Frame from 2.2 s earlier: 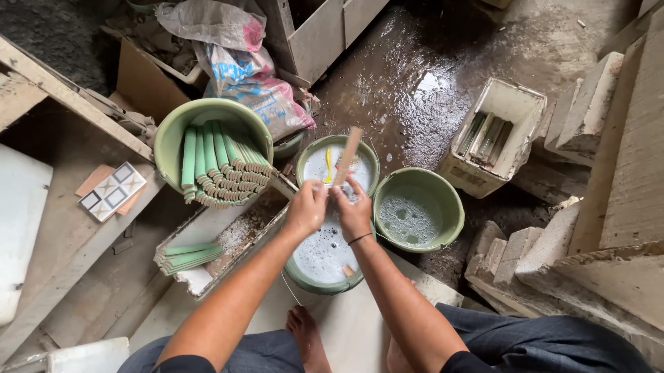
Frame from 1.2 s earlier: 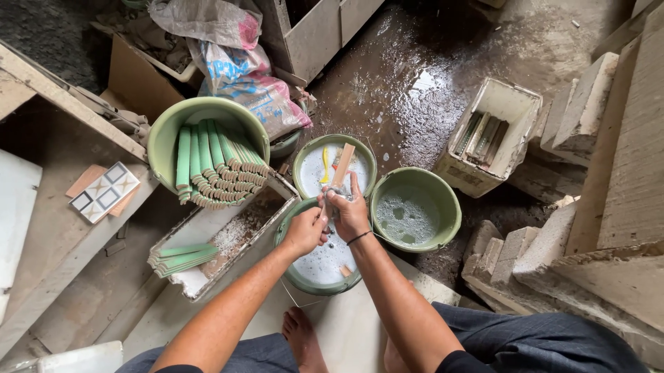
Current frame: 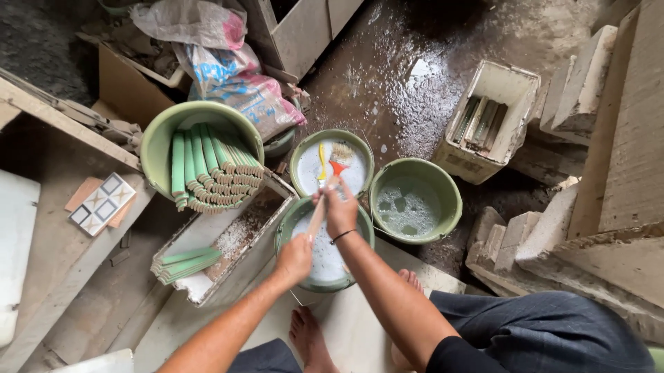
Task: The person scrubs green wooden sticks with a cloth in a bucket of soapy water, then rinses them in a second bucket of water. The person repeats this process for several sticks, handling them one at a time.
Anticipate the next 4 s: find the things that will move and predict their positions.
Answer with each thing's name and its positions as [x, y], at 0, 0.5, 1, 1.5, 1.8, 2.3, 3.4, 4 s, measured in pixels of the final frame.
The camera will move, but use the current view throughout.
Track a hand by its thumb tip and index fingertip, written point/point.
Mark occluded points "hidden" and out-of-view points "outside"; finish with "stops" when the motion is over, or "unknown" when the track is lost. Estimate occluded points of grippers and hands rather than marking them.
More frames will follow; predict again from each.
green stick with tan underside: [320, 212] [328, 214] [324, 212] [306, 201] [302, 201] [305, 202] [269, 200] [282, 210]
gray scrubbing cloth: [332, 189] [347, 184] [346, 184] [326, 200] [316, 210] [319, 204] [315, 207] [309, 209]
left hand: [308, 237]/[308, 248] [317, 239]/[317, 250] [309, 237]/[307, 249] [304, 200]/[299, 217] [297, 198]/[296, 208] [301, 200]/[301, 214] [294, 192]/[286, 197] [282, 171]/[277, 188]
right hand: [326, 187]/[340, 177] [342, 181]/[355, 173] [341, 179]/[349, 171] [326, 179]/[316, 183] [311, 188]/[299, 184] [319, 184]/[304, 179] [301, 217]/[298, 189] [313, 188]/[307, 201]

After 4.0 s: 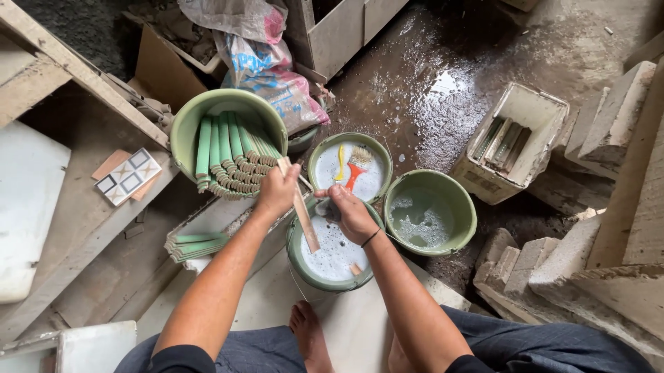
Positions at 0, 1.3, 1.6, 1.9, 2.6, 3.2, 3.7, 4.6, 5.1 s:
green stick with tan underside: [299, 205] [298, 202] [301, 205] [294, 195] [302, 211] [346, 193] [333, 187] [286, 181] [297, 191]
gray scrubbing cloth: [327, 207] [311, 216] [313, 219] [309, 219] [305, 222] [342, 193] [333, 196] [313, 227] [326, 205]
left hand: [304, 166]/[296, 182] [293, 162]/[287, 179] [300, 165]/[292, 181] [292, 154]/[286, 172] [289, 159]/[294, 174] [338, 214]/[331, 224] [328, 217]/[324, 224] [273, 149]/[273, 168] [286, 159]/[289, 174]
right hand: [333, 187]/[325, 198] [323, 196]/[315, 205] [295, 219]/[301, 208] [292, 217]/[295, 220] [297, 211]/[299, 215] [345, 179]/[345, 182] [327, 186]/[329, 188] [301, 221]/[307, 228] [334, 187]/[322, 195]

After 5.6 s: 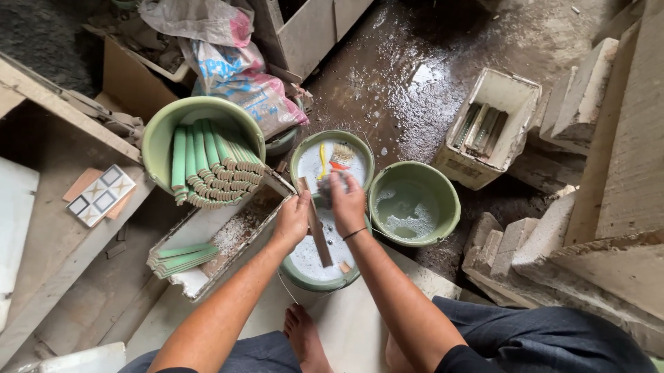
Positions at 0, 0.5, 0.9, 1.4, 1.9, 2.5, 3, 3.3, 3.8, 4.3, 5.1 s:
green stick with tan underside: [315, 222] [314, 202] [299, 224] [331, 200] [388, 177] [401, 200] [392, 197] [393, 197] [394, 196] [393, 194] [392, 190]
gray scrubbing cloth: [328, 188] [330, 192] [319, 220] [307, 241] stops
left hand: [305, 191]/[307, 212] [319, 204]/[310, 216] [299, 191]/[314, 202] [327, 163]/[351, 169] [396, 177]/[398, 172] [403, 205]/[406, 198] [397, 201]/[395, 197] [393, 202]/[398, 200] [393, 203]/[399, 198] [395, 207]/[400, 208] [390, 194]/[394, 191]
right hand: [329, 172]/[329, 169] [313, 188]/[320, 180] [315, 220]/[318, 214] [386, 149]/[400, 147] [404, 202]/[405, 208] [406, 175]/[398, 174] [411, 205]/[409, 210] [393, 170]/[386, 173] [417, 204]/[415, 204] [381, 182]/[375, 185] [411, 185]/[404, 192]

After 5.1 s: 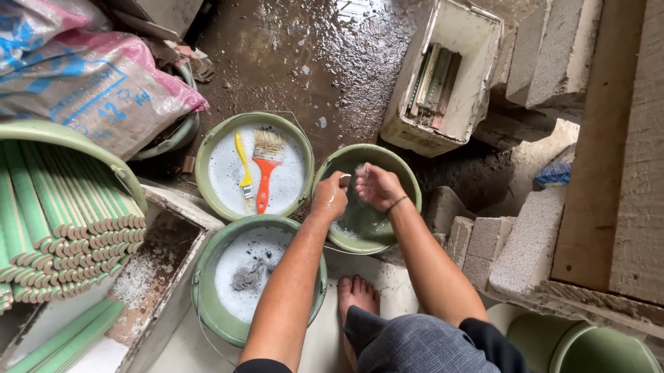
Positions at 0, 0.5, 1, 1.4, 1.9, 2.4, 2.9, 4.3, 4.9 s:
green stick with tan underside: [344, 180] [345, 180] [350, 177] [342, 188] [357, 176] [336, 166] [367, 171] [346, 178] [355, 180]
left hand: [343, 187]/[347, 181] [346, 187]/[352, 175] [346, 182]/[356, 167] [349, 194]/[348, 183] [360, 158]/[351, 150] [356, 168]/[355, 159] [361, 185]/[361, 151] [352, 179]/[352, 172] [360, 185]/[359, 180]
right hand: [364, 165]/[357, 174] [366, 167]/[368, 167] [362, 164]/[356, 159] [363, 167]/[354, 174] [364, 177]/[354, 178] [377, 174]/[379, 165] [375, 169]/[378, 162] [367, 177]/[363, 178] [379, 158]/[375, 155]

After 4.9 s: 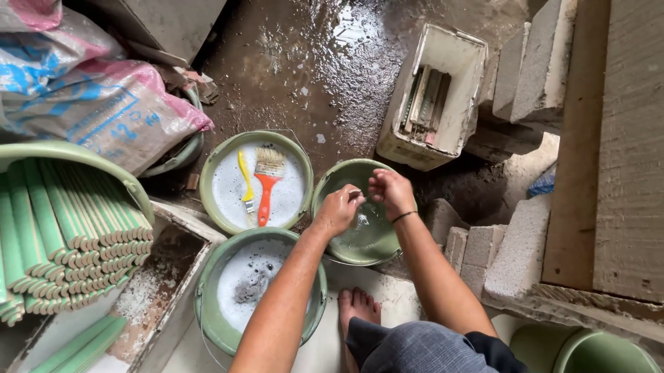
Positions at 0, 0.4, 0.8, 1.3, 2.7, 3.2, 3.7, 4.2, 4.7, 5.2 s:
green stick with tan underside: [355, 195] [338, 197] [346, 193] hidden [340, 199] [338, 186] [347, 194] [343, 192] [339, 190] [345, 193]
left hand: [360, 199]/[359, 195] [345, 202]/[343, 192] [353, 199]/[356, 183] [344, 191]/[345, 181] [342, 206]/[352, 187] [339, 198]/[345, 175] [357, 200]/[357, 193] [343, 202]/[345, 197] [351, 193]/[348, 185] [348, 202]/[347, 173]
right hand: [377, 174]/[374, 171] [361, 180]/[355, 187] [369, 177]/[367, 172] [336, 190]/[331, 190] [353, 179]/[342, 184] [362, 187]/[359, 188] [372, 170]/[369, 169] [350, 185]/[338, 181] [361, 187]/[359, 189] [369, 173]/[365, 169]

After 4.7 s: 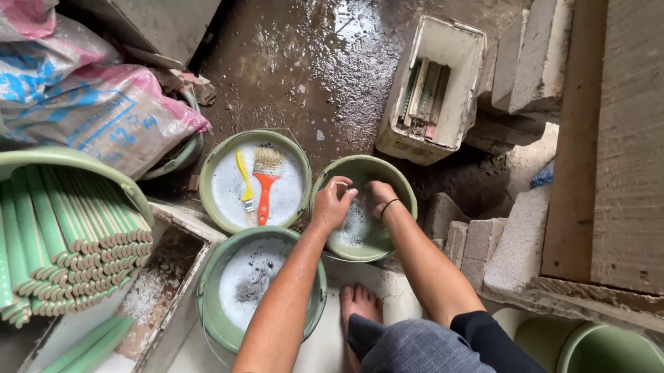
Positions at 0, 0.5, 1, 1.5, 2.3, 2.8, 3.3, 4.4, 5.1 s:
green stick with tan underside: [341, 190] [347, 192] [341, 190] [335, 189] [390, 152] [359, 213] [361, 209] [13, 290] [42, 257]
left hand: [353, 193]/[350, 184] [350, 201]/[348, 172] [346, 194]/[353, 185] [344, 189]/[340, 174] [407, 153]/[420, 137] [355, 225]/[363, 217] [348, 221]/[361, 216] [14, 288]/[7, 271] [59, 273]/[55, 259]
right hand: [364, 186]/[362, 187] [371, 172]/[367, 168] [351, 175]/[340, 177] [361, 190]/[361, 190] [401, 174]/[396, 158] [370, 196]/[364, 186] [365, 199]/[358, 188] [264, 302]/[253, 289] [239, 325]/[230, 308]

